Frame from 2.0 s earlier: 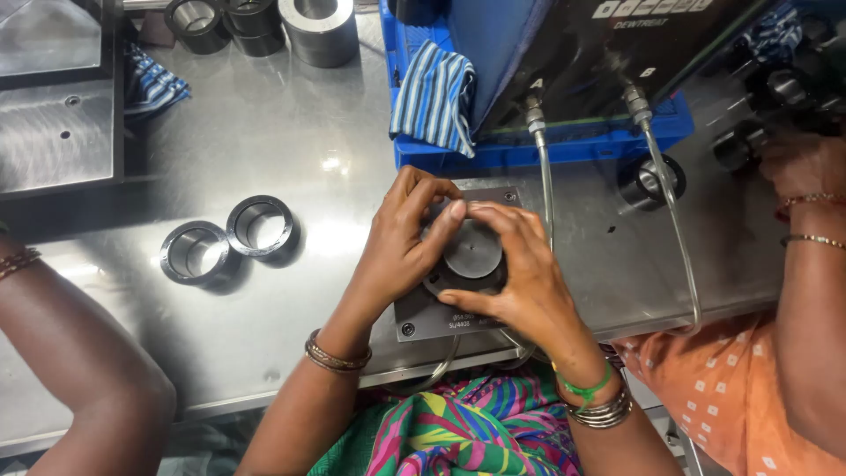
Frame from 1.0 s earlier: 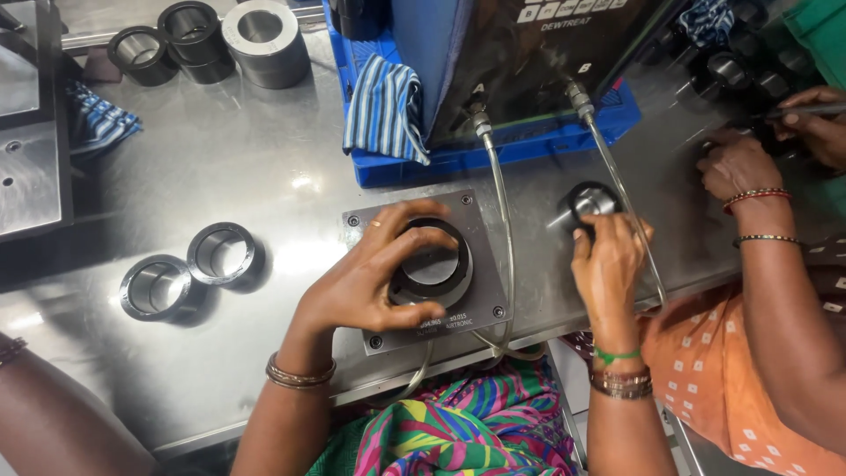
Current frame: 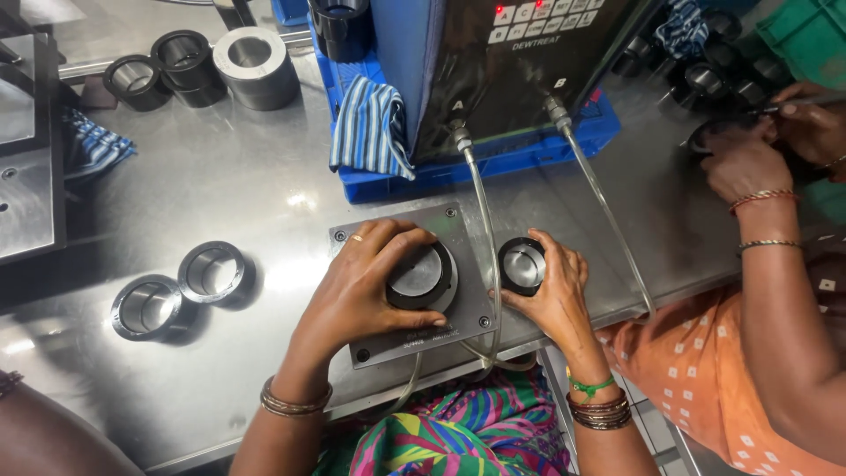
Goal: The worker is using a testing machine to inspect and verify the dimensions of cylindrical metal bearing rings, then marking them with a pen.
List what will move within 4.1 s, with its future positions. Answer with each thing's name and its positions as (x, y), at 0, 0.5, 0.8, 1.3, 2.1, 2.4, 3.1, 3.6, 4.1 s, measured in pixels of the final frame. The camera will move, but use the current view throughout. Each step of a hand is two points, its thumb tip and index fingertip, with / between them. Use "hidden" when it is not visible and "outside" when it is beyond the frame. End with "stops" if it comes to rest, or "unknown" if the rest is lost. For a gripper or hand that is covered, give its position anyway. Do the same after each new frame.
black metal bearing ring: (418, 274) (395, 251) (266, 274) (237, 302) (201, 303) stops
black metal bearing ring: (522, 266) (542, 262) (577, 261) (521, 249) (413, 271) stops
left hand: (444, 325)/(431, 237) (436, 287)/(399, 212) (310, 280)/(263, 249) (278, 312)/(245, 286) (315, 275)/(301, 259) (342, 247)/(336, 231) (375, 217)/(377, 214) stops
right hand: (492, 297)/(534, 230) (513, 283)/(549, 237) (607, 261)/(580, 229) (591, 221)/(502, 226) (391, 310)/(418, 229) (536, 213)/(508, 200) (479, 323)/(466, 283) (471, 282)/(449, 245) (469, 305)/(456, 277)

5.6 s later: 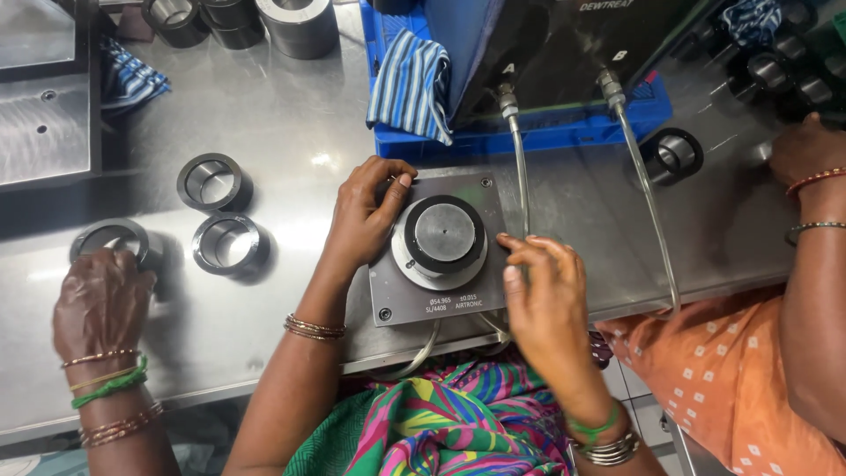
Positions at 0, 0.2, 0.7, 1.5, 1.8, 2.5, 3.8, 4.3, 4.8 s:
black metal bearing ring: (444, 234) (444, 234) (444, 234) (445, 237) (453, 234) (362, 177) (247, 209) stops
black metal bearing ring: (670, 155) (670, 155) (670, 155) (670, 155) (670, 155) (638, 204) (427, 235) (445, 235) (465, 231)
black metal bearing ring: hidden hidden (724, 184) (724, 184) (724, 184) (724, 184) (724, 184) (724, 184) (697, 201)
left hand: (409, 177)/(410, 176) (410, 176)/(412, 175) (412, 178)/(413, 176) (476, 282)/(453, 198) (471, 289)/(466, 203) (407, 203)/(359, 141) (288, 202)/(275, 190) (473, 269)/(448, 184) (467, 280)/(456, 201)
right hand: (508, 272)/(513, 241) (555, 256)/(556, 244) (555, 248)/(551, 240) (613, 210)/(600, 230) (619, 190)/(650, 174) (588, 219)/(663, 177) (418, 270)/(451, 204) (611, 218)/(678, 186) (643, 206)/(707, 192)

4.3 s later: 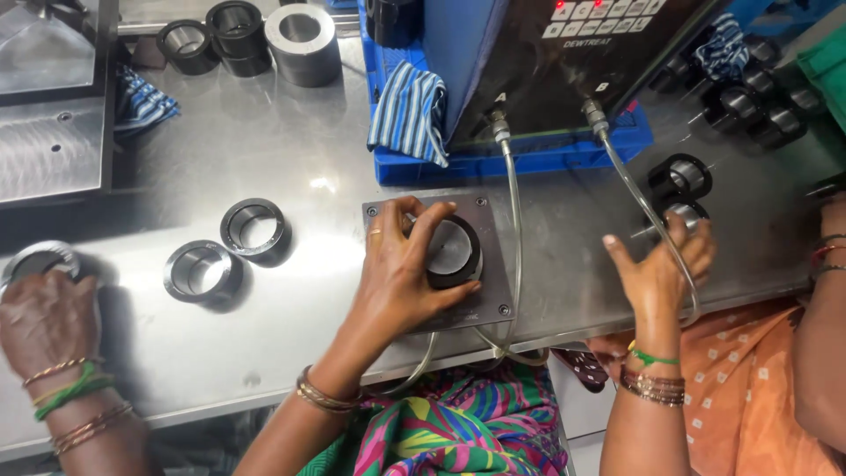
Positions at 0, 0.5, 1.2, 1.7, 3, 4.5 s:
black metal bearing ring: (447, 251) (464, 248) (471, 256) (340, 215) (174, 293) (174, 293)
black metal bearing ring: (683, 218) (682, 225) (640, 237) (625, 250) (452, 250) (308, 237)
black metal bearing ring: (679, 177) (679, 177) (679, 177) (679, 177) (679, 177) (604, 261)
left hand: (472, 288)/(448, 206) (465, 299)/(456, 222) (475, 302)/(466, 221) (380, 247)/(338, 183) (462, 297)/(437, 216) (342, 247)/(299, 217)
right hand: (605, 242)/(667, 212) (635, 231)/(696, 218) (590, 248)/(660, 216) (591, 255)/(629, 230) (611, 205)/(657, 182) (586, 267)/(614, 239)

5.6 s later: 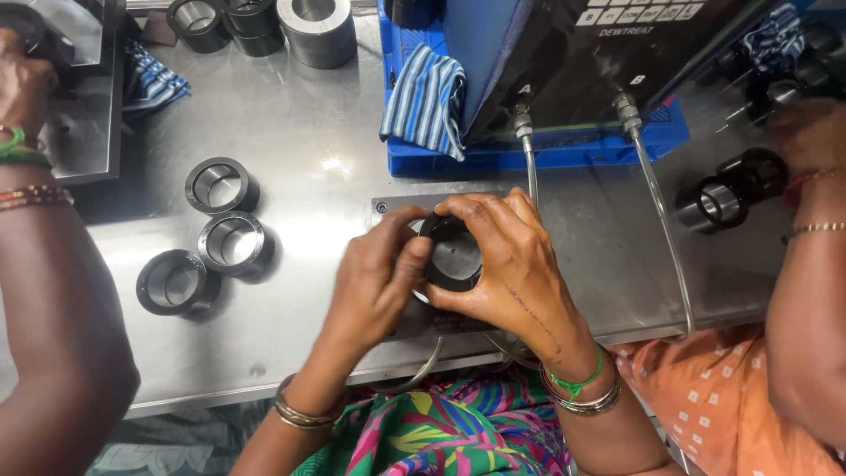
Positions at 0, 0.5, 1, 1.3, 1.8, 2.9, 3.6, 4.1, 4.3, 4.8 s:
black metal bearing ring: (451, 251) (451, 257) (464, 254) (470, 259) (474, 261) (467, 249) (273, 235) (248, 223) (248, 226) (253, 229)
black metal bearing ring: (710, 205) (710, 205) (710, 205) (727, 204) (703, 245) (675, 253) (620, 271) (460, 270) (438, 269) (460, 264)
left hand: (427, 238)/(424, 215) (434, 239)/(430, 217) (473, 305)/(463, 223) (495, 306)/(469, 218) (480, 315)/(479, 234) (490, 282)/(468, 206) (311, 260)/(272, 220) (281, 239)/(266, 219) (285, 236)/(269, 216) (507, 305)/(463, 218)
right hand: (423, 280)/(443, 204) (433, 293)/(439, 217) (586, 230)/(607, 209) (639, 235)/(693, 211) (637, 244)/(673, 242) (621, 247)/(682, 231) (589, 273)/(619, 238) (421, 286)/(445, 215) (412, 290)/(426, 218) (566, 224)/(580, 218)

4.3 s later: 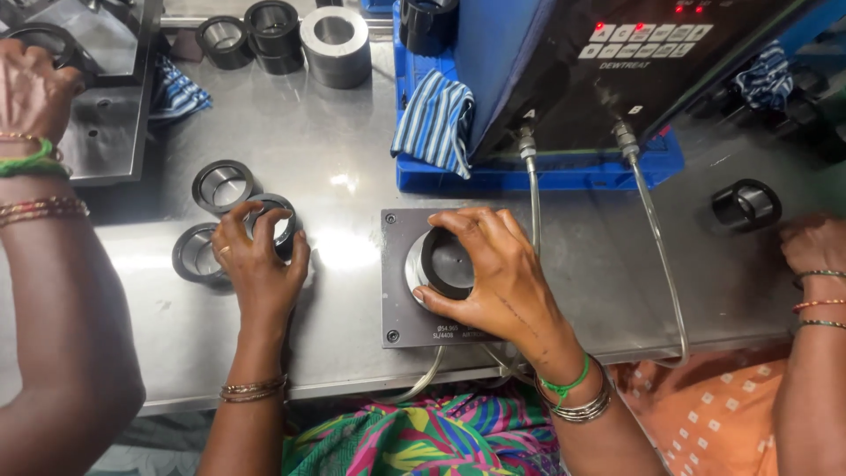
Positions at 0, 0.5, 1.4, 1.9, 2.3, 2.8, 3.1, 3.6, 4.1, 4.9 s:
black metal bearing ring: (268, 223) (276, 224) (276, 224) (276, 224) (276, 224) (276, 224) (264, 214) (151, 317) stops
black metal bearing ring: (449, 260) (468, 260) (474, 268) (475, 269) (473, 254) (340, 215) (309, 180) (223, 231) (205, 242) (205, 242)
black metal bearing ring: (745, 205) (745, 205) (745, 205) (745, 205) (745, 205) (745, 205) (745, 205) (745, 205) (745, 205) (619, 287)
left hand: (301, 236)/(288, 216) (511, 307)/(472, 222) (501, 324)/(478, 234) (497, 313)/(484, 234) (502, 294)/(486, 214) (372, 242)/(339, 186) (314, 220)/(296, 195) (274, 230)/(255, 230) (426, 189)/(426, 200) (420, 188)/(418, 199)
right hand: (421, 289)/(437, 220) (570, 235)/(584, 230) (566, 248)/(575, 239) (563, 249)/(572, 240) (562, 250)/(571, 240) (560, 253)/(568, 242) (561, 251)/(570, 241) (561, 249)/(570, 240) (568, 249)/(576, 241) (578, 287)/(611, 273)

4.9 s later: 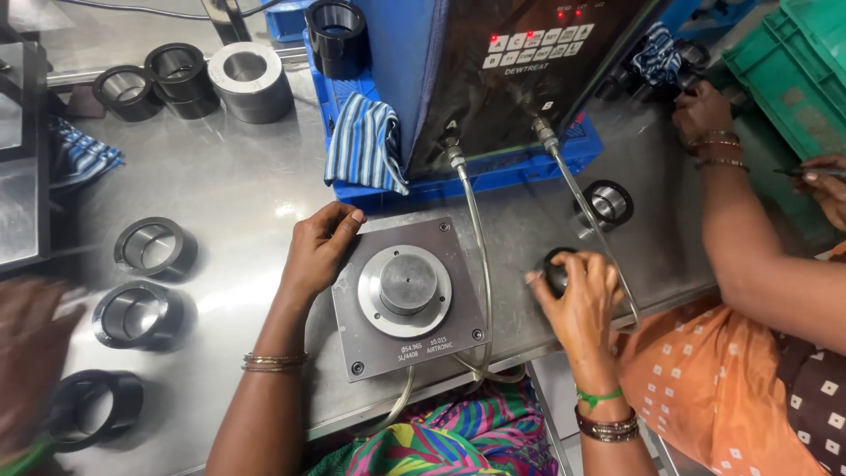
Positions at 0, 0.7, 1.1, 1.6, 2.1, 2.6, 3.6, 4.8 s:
black metal bearing ring: (566, 271) (477, 277) (374, 293) (385, 284) (397, 284) (398, 285) (406, 283) (180, 324)
black metal bearing ring: (604, 204) (604, 204) (604, 204) (604, 204) (586, 224) (579, 228) (583, 227) (398, 280)
left hand: (359, 213)/(361, 223) (357, 210)/(360, 220) (359, 214)/(357, 218) (406, 340)/(407, 238) (398, 332)/(421, 260) (405, 350)/(425, 263) (438, 315)/(419, 245) (264, 193)/(244, 208)
right hand: (530, 278)/(557, 259) (454, 299)/(477, 232) (371, 335)/(378, 252) (557, 232)/(592, 204) (561, 228)/(580, 216) (559, 230)/(577, 218) (550, 236)/(600, 208) (379, 313)/(390, 243)

